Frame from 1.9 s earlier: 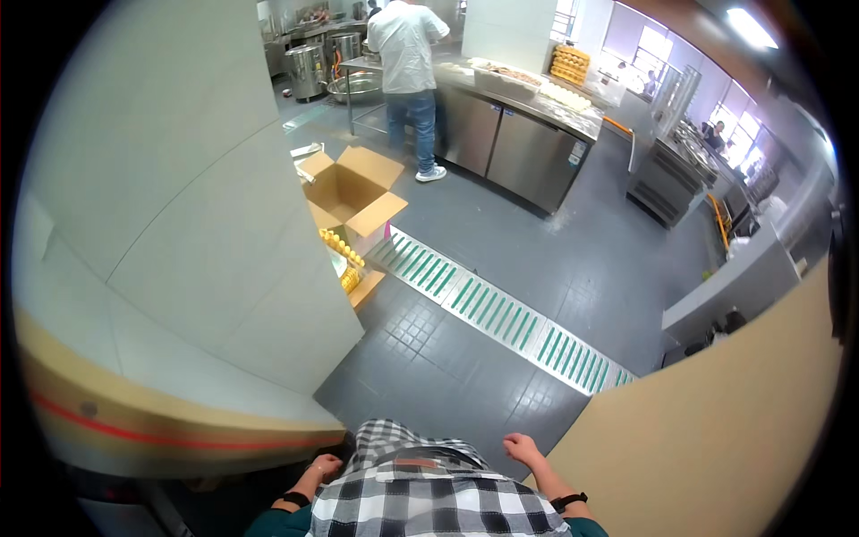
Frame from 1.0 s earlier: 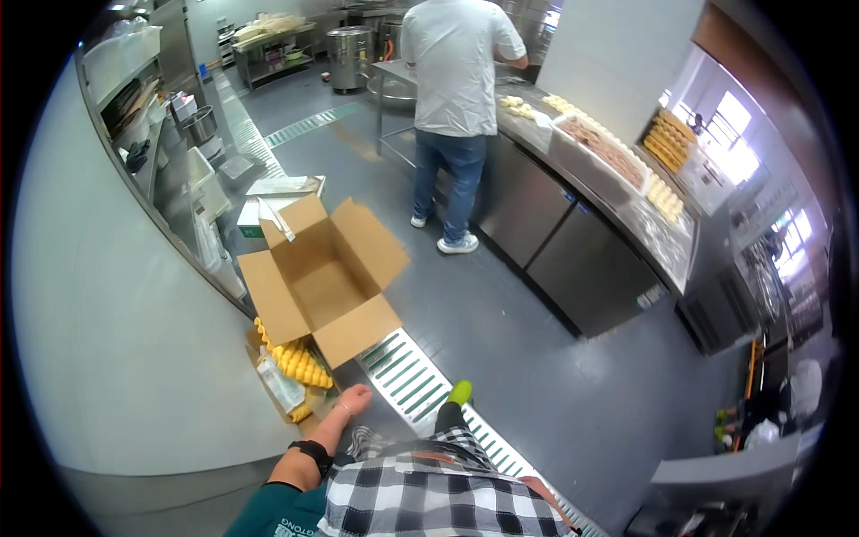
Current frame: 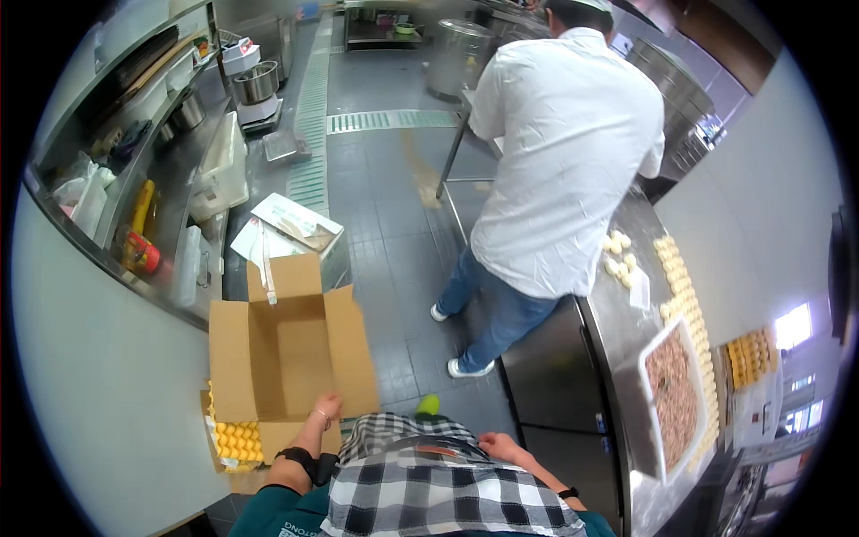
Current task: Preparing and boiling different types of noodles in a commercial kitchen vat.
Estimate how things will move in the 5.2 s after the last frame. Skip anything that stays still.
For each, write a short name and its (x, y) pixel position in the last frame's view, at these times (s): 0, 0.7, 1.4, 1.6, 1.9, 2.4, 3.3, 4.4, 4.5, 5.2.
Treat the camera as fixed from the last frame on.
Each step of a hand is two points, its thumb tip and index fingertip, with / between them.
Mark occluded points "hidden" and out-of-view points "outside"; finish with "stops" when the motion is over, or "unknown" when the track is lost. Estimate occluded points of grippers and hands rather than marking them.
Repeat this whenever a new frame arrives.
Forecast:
left hand: (340, 394)/(341, 396) (331, 358)/(327, 357) (370, 197)/(369, 201) (369, 171)/(368, 175) (360, 150)/(362, 155) (356, 103)/(358, 110) (392, 60)/(390, 64) (467, 29)/(470, 27) stops
right hand: (480, 441)/(481, 436) (454, 313)/(450, 303) (454, 276)/(457, 280) (448, 258)/(451, 263) (453, 186)/(454, 190) (427, 125)/(428, 130) (451, 78)/(451, 83) (508, 52)/(511, 54) (511, 48)/(513, 50) (517, 54)/(518, 55)

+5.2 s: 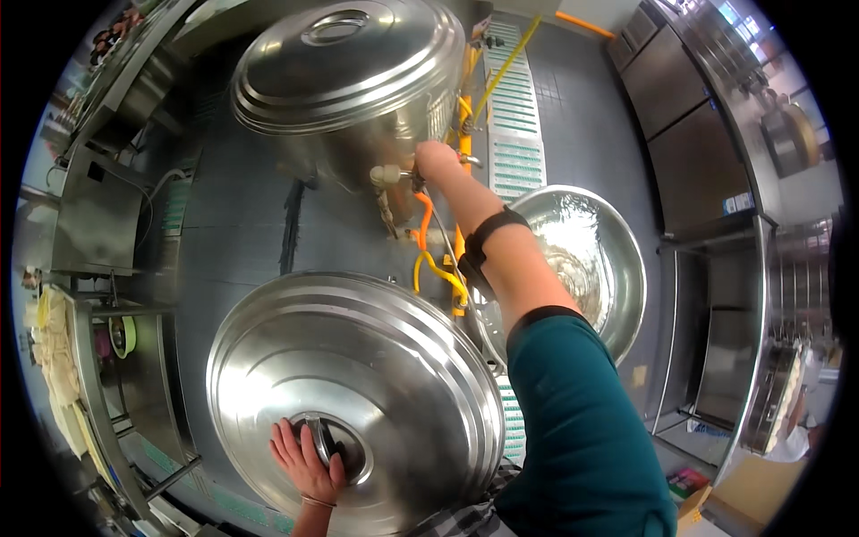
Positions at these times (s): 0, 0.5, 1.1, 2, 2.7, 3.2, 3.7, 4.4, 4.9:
left hand: (335, 452)/(303, 425) (333, 455)/(302, 428) (332, 450)/(301, 424) outside outside outside outside outside (164, 520)/(165, 518)
right hand: (419, 166)/(419, 158) (421, 181)/(416, 169) (458, 206)/(459, 180) (466, 442)/(468, 438) (329, 480)/(330, 474) (234, 514)/(233, 510) (191, 505)/(194, 500) (156, 527)/(157, 524) (138, 508)/(137, 503)

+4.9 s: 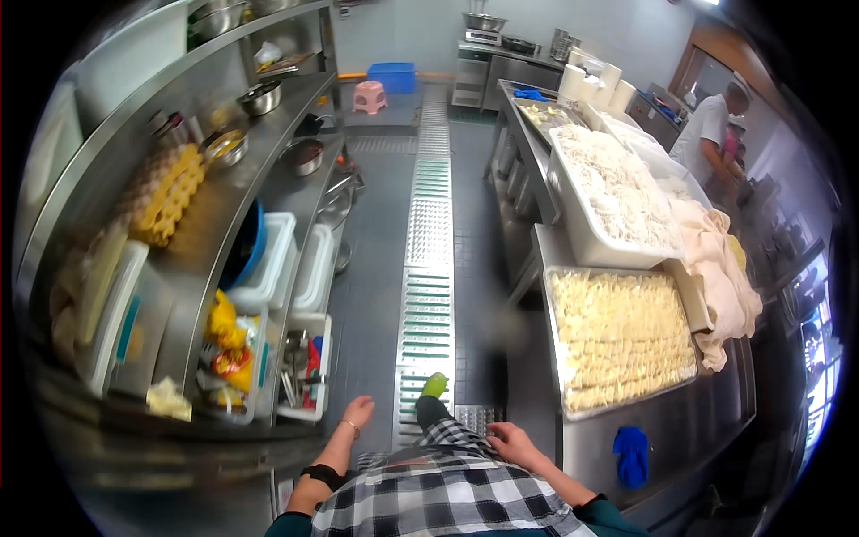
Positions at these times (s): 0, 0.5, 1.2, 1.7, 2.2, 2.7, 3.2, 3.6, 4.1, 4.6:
clear plastic glove: hidden hidden hidden hidden (586, 68) (595, 85) (597, 71) (602, 73) (592, 73) (575, 86)
left hand: (371, 404)/(370, 399) (330, 363)/(331, 364) (433, 158)/(434, 160) (504, 98)/(506, 98) (580, 65)/(580, 65) (592, 81)/(593, 80) (601, 62)/(600, 64) (597, 61)/(598, 65) (589, 63)/(587, 67) (572, 78)/(575, 79)
right hand: (490, 435)/(490, 423) (469, 269)/(468, 262) (501, 183)/(502, 185) (512, 171)/(515, 175) (537, 136)/(536, 138) (561, 107)/(561, 109) (595, 73)/(603, 73) (607, 70)/(607, 74) (597, 72)/(602, 75) (575, 87)/(573, 89)

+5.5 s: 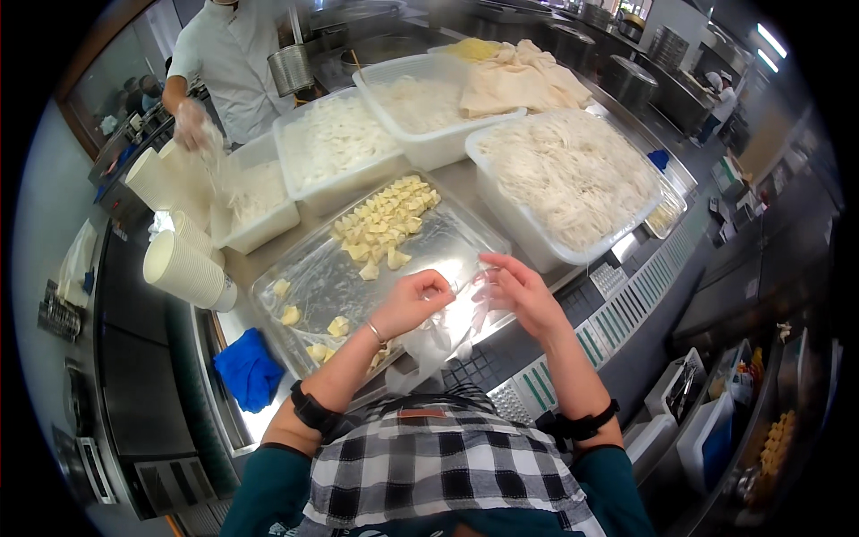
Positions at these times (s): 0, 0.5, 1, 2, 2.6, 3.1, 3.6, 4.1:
clear plastic glove: (443, 322) (452, 307) (424, 328) (420, 311) (452, 299) hidden hidden hidden
clear plastic glove: hidden hidden hidden hidden hidden hidden (443, 297) (461, 300)
left hand: (452, 295)/(450, 291) (437, 285)/(429, 281) (432, 301)/(432, 308) (420, 300)/(414, 305) (458, 331)/(451, 331) (454, 320)/(450, 314) (398, 261)/(390, 238) (411, 295)/(408, 298)
right hand: (490, 277)/(481, 262) (473, 287)/(470, 283) (439, 304)/(443, 304) (442, 314)/(434, 300) (467, 262)/(441, 262) (490, 249)/(450, 239) (486, 268)/(481, 267) (512, 264)/(521, 254)

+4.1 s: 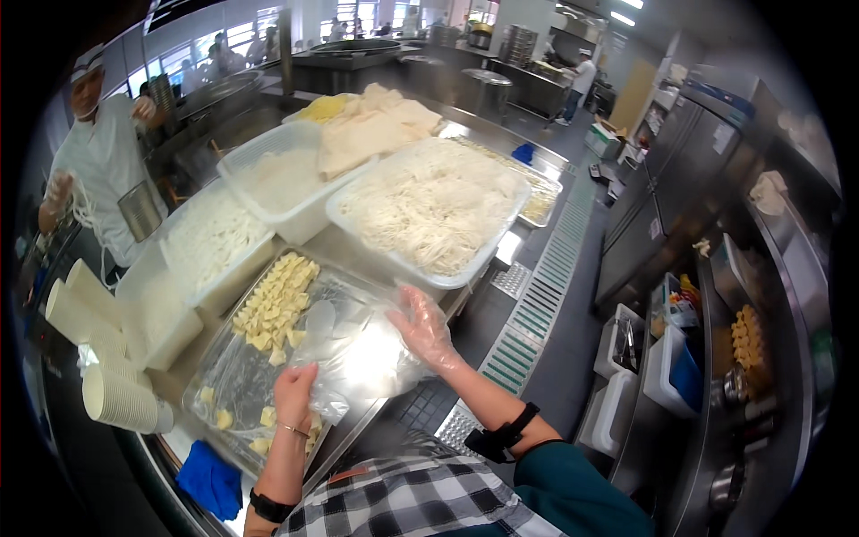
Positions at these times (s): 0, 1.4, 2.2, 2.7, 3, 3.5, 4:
clear plastic glove: (360, 356) (384, 365) (390, 353) (393, 354) (377, 351) (389, 323) hidden
left hand: (316, 366)/(314, 369) (369, 364)/(384, 354) (383, 358)/(375, 335) (386, 350)/(384, 333) (362, 327)/(382, 335) (373, 316)/(372, 273) (356, 274)/(336, 270)
right hand: (393, 308)/(399, 295) (379, 392)/(388, 392) (401, 386)/(410, 385) (400, 377)/(407, 378) (392, 376)/(399, 373) (421, 376)/(415, 377) (488, 318)/(481, 322)

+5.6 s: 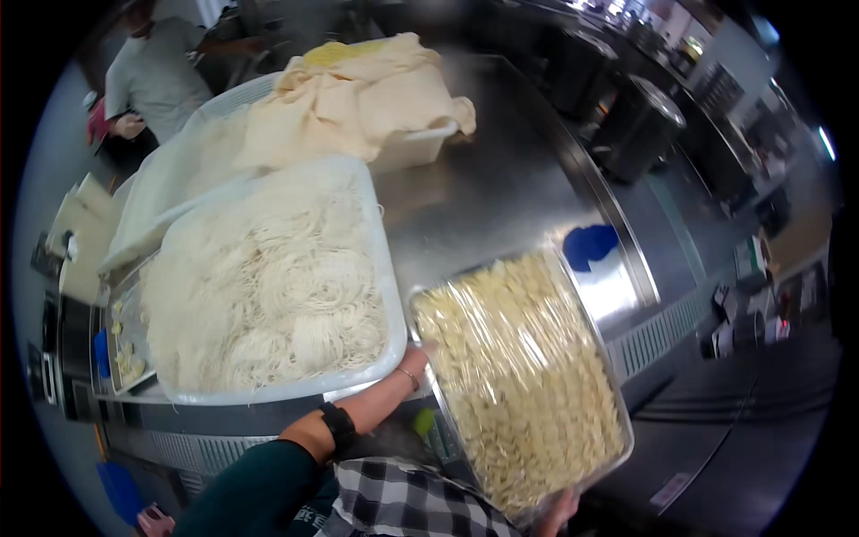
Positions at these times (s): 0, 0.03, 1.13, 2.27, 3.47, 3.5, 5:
plastic-wrapped tray of wontons: (521, 383) (518, 381) (490, 341) (348, 115) (351, 99) stops
large white tub of thin noodles: (272, 289) (272, 289) (272, 289) (272, 289) (259, 302) (264, 300) (198, 294)
partly filled metal tray of wontons: (130, 329) (130, 329) (130, 329) (130, 329) (130, 329) (130, 329) (143, 350)
left hand: (424, 338)/(414, 340) (422, 342)/(414, 344) (433, 285)/(423, 272) (267, 155)/(273, 159) (189, 384)/(195, 382) (196, 385)/(200, 383) (104, 392)/(108, 394)
right hand: (566, 478)/(563, 477) (566, 482)/(564, 481) (588, 427)/(581, 423) (475, 102)/(478, 104) (440, 220)/(434, 219) (449, 217)/(443, 217) (168, 306)/(179, 303)

